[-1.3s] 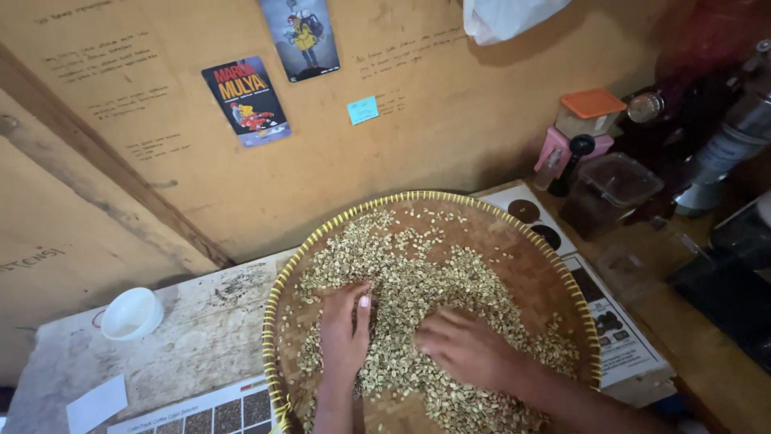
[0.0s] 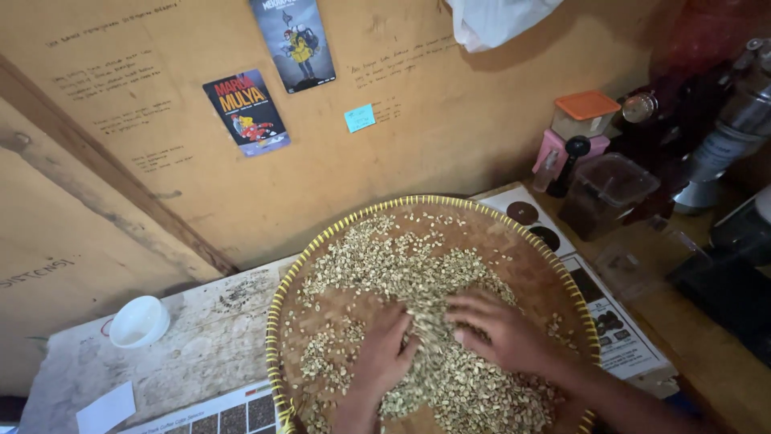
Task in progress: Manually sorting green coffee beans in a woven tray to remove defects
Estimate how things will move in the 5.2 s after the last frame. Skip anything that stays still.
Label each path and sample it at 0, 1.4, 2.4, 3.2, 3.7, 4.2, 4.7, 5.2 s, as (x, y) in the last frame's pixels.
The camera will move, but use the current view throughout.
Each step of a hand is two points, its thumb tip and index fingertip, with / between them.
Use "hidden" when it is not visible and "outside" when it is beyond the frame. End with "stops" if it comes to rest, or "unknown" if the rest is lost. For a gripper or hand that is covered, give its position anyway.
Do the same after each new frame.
left hand: (418, 333)/(411, 318) (351, 299)/(327, 284) (354, 298)/(355, 290) (336, 295)/(337, 284) (384, 296)/(379, 280) (427, 320)/(413, 291) stops
right hand: (455, 333)/(443, 315) (441, 407)/(411, 380) (441, 400)/(420, 378) (366, 335)/(353, 303) (430, 298)/(432, 263) (429, 297)/(428, 265) (424, 280)/(418, 275) (424, 277)/(424, 279)

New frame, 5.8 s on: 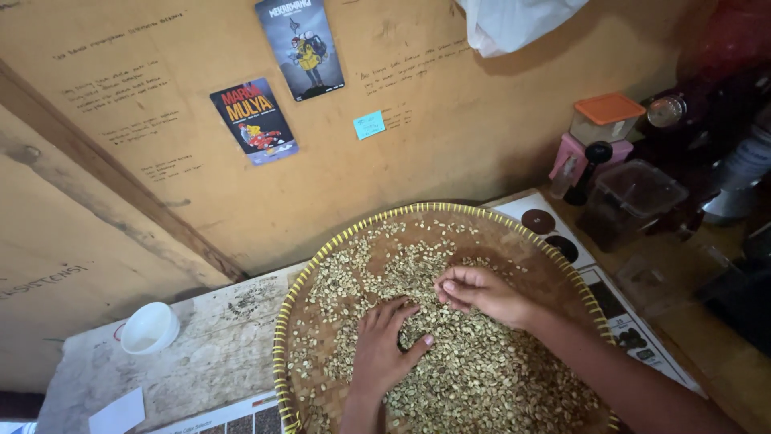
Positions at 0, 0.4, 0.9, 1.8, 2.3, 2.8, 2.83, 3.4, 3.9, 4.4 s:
pile of green coffee beans: (443, 338) (443, 338) (443, 338) (443, 338) (443, 338) (443, 338) (443, 338) (443, 338) (441, 339) (460, 335)
left hand: (434, 338)/(419, 305) (433, 338)/(418, 305) (431, 338)/(418, 305) (400, 317)/(391, 297) (395, 316)/(387, 295) (394, 317)/(387, 295) (394, 317)/(387, 294) (394, 316)/(388, 296) (383, 311)/(370, 290) (429, 333)/(428, 316)
right hand: (446, 291)/(438, 294) (449, 291)/(444, 289) (450, 298)/(454, 295) (430, 288)/(422, 288) (408, 253)/(397, 253) (405, 249)/(393, 251) (408, 248)/(393, 249) (401, 246)/(398, 255) (422, 289)/(432, 303) outside

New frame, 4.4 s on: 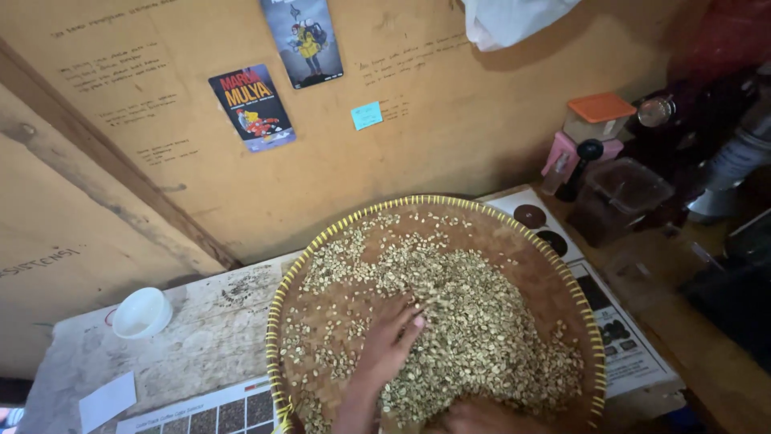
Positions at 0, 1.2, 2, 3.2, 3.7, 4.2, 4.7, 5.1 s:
left hand: (421, 320)/(421, 304) (414, 313)/(411, 287) (389, 308)/(384, 289) (392, 276)/(378, 253) (402, 303)/(406, 293) (399, 306)/(400, 291) stops
right hand: outside/(447, 422) (452, 364)/(439, 357) (448, 287)/(440, 285) (470, 318)/(465, 317) (433, 374)/(416, 375) (424, 371)/(424, 383) (421, 367)/(419, 380) (415, 365)/(416, 375)

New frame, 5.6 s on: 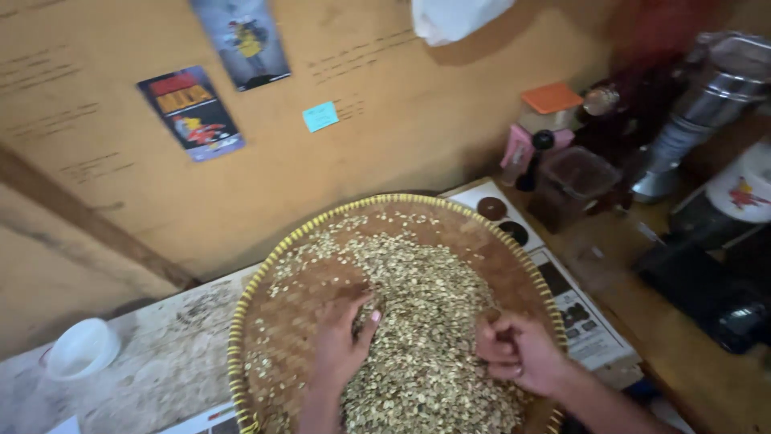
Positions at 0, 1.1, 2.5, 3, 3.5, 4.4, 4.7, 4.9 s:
pile of green coffee beans: (419, 323) (418, 322) (398, 322) (404, 321) (406, 326) (399, 342) (404, 335) (403, 334)
left hand: (376, 313)/(371, 297) (321, 307)/(326, 290) (332, 305)/(310, 283) (355, 301)/(363, 292) (331, 298)/(335, 284) (321, 295)/(324, 281) (354, 302)/(356, 283) (366, 309)/(368, 294)

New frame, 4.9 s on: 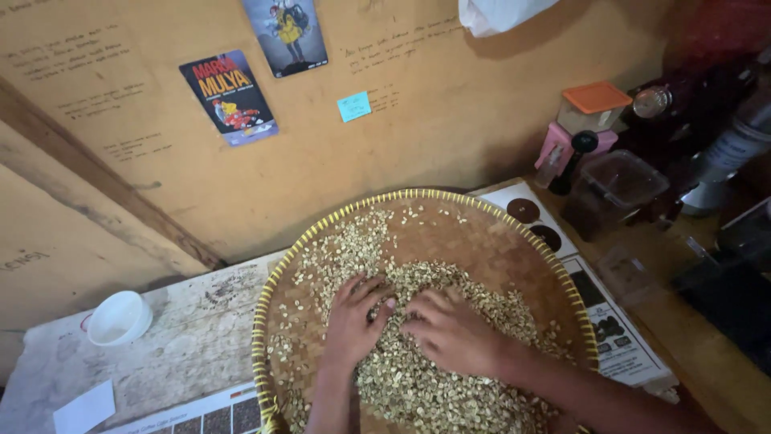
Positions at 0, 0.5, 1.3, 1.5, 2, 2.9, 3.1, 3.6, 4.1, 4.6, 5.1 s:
left hand: (392, 301)/(396, 286) (385, 296)/(389, 283) (382, 292)/(386, 282) (382, 292)/(385, 281) (382, 292)/(386, 280) (391, 307)/(396, 285) (371, 300)/(380, 277) (363, 290)/(362, 272) stops
right hand: (417, 344)/(400, 331) (392, 349)/(385, 349) (381, 354)/(375, 345) (384, 346)/(381, 344) (402, 344)/(407, 352) (427, 376)/(430, 386) (453, 352)/(444, 358) (445, 315)/(435, 317) (417, 310)/(409, 314) (414, 315)/(415, 315) (419, 285)/(415, 294)

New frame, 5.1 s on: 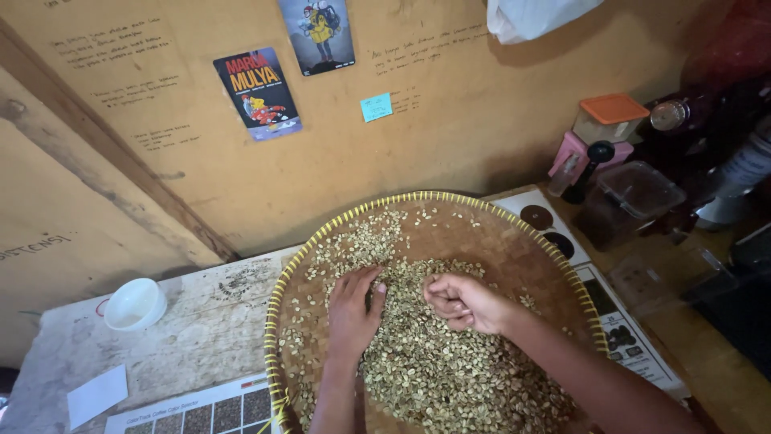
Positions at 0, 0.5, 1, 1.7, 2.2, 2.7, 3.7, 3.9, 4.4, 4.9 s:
pile of green coffee beans: (441, 335) (441, 334) (468, 341) (436, 332) (443, 331) (428, 326) (438, 340) (442, 342) stops
left hand: (383, 287)/(382, 271) (417, 306)/(409, 275) (424, 307)/(429, 288) (382, 290)/(386, 275) (352, 283)/(355, 269) (327, 277)/(333, 265) (409, 300)/(417, 287) (385, 291)/(390, 278) (379, 287)/(383, 270) (375, 288)/(378, 271)
right hand: (434, 286)/(428, 296) (488, 339)/(493, 356) (682, 253)/(667, 271) (493, 376)/(486, 373) (406, 368)/(377, 349) (372, 264)/(375, 240) (445, 311)/(431, 288) (479, 313)/(474, 295) (501, 381)/(489, 378) outside

